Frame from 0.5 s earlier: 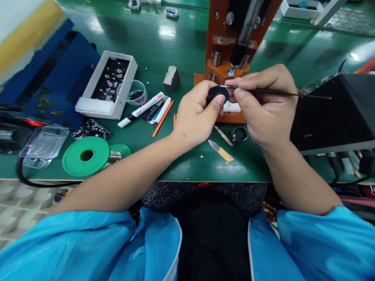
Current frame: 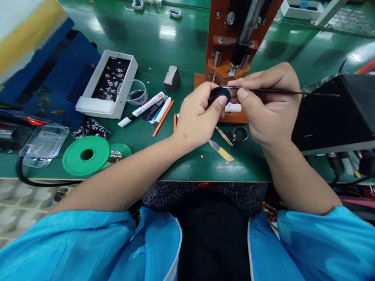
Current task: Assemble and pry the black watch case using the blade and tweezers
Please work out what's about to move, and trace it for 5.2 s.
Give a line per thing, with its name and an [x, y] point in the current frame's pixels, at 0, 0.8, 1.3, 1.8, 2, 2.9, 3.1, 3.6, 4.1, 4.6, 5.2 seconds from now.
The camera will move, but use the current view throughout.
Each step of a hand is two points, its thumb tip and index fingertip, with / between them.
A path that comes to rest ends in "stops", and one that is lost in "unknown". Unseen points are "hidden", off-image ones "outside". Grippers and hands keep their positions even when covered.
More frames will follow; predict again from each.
round black watch case: [220, 95] [220, 97] [221, 101] [222, 100] [221, 101] [219, 104] stops
black tweezers: [277, 91] [278, 90] [276, 93] [277, 91] [275, 92] [264, 92] [267, 89] [268, 89] [265, 90] stops
left hand: [233, 90]/[222, 100] [233, 94]/[223, 103] [234, 99]/[225, 104] [233, 100]/[226, 104] [234, 101]/[227, 105] [226, 106]/[224, 106] [226, 107]/[223, 108] stops
right hand: [237, 92]/[243, 92] [238, 92]/[244, 93] [233, 93]/[240, 96] [236, 92]/[241, 95] [233, 92]/[240, 96] [239, 95]/[235, 99] [240, 94]/[238, 99] [242, 95]/[242, 96] stops

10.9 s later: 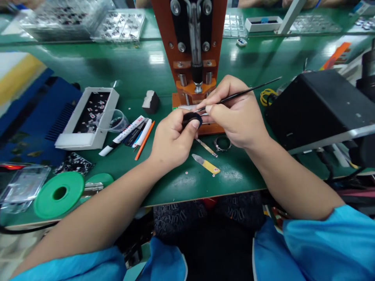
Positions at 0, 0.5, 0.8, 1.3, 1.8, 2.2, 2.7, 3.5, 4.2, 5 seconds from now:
round black watch case: [192, 119] [192, 119] [192, 120] [192, 118] [192, 120] [192, 120] [191, 120] [188, 115] [188, 111] [189, 114]
black tweezers: [234, 96] [228, 99] [229, 98] [230, 97] [230, 98] [230, 98] [230, 99] [244, 83] [215, 98] [218, 98]
left hand: [199, 121]/[195, 125] [198, 120]/[194, 125] [200, 120]/[194, 125] [198, 120]/[194, 127] [201, 118]/[194, 126] [201, 118]/[194, 124] [201, 118]/[195, 124] [199, 115]/[188, 115] [193, 110]/[186, 117] [194, 112]/[189, 116]
right hand: [205, 106]/[212, 108] [204, 110]/[210, 110] [205, 108]/[211, 108] [206, 109]/[209, 109] [207, 110]/[210, 109] [206, 110]/[209, 109] [207, 110]/[209, 110] [216, 77]/[208, 101] [200, 109]/[202, 114] [202, 98]/[207, 116]

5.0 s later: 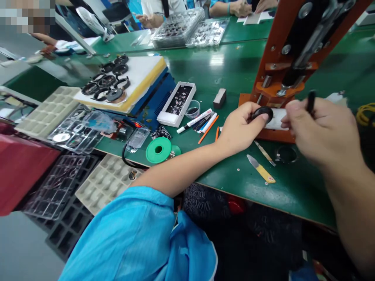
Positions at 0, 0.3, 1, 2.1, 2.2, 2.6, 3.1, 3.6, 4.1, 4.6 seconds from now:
round black watch case: [262, 115] [257, 110] [255, 109] [256, 106] [255, 106] stops
black tweezers: [311, 104] [318, 106] [339, 111] [340, 95] [334, 97] [324, 109] [325, 114] [326, 116] [331, 117] [330, 119]
left hand: [268, 113]/[262, 117] [261, 107]/[257, 108] [266, 104]/[254, 105] [269, 100]/[260, 96] [266, 100]/[259, 95] [274, 104]/[258, 94] [279, 111]/[260, 98] [278, 110]/[261, 98] [278, 112]/[261, 98] [282, 108]/[262, 93]
right hand: [290, 101]/[285, 120] [353, 57]/[288, 93] outside/[300, 84] [325, 77]/[305, 93] [303, 89]/[298, 93] [285, 103]/[281, 103] [283, 111]/[284, 109] [283, 113]/[286, 111] stops

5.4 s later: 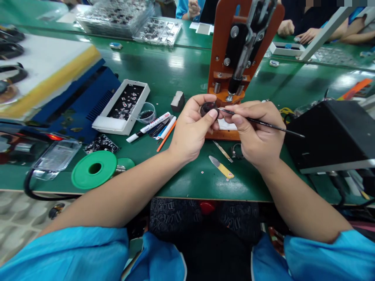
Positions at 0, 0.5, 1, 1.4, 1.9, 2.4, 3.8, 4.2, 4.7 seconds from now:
left hand: [223, 108]/[214, 100] [223, 107]/[214, 103] [224, 108]/[214, 105] [223, 110]/[215, 107] stops
right hand: [233, 117]/[234, 113] [234, 118]/[235, 114] [230, 119]/[231, 118] [229, 121]/[232, 121] [231, 122]/[233, 124] [230, 121]/[234, 124] [232, 118]/[239, 118] stops

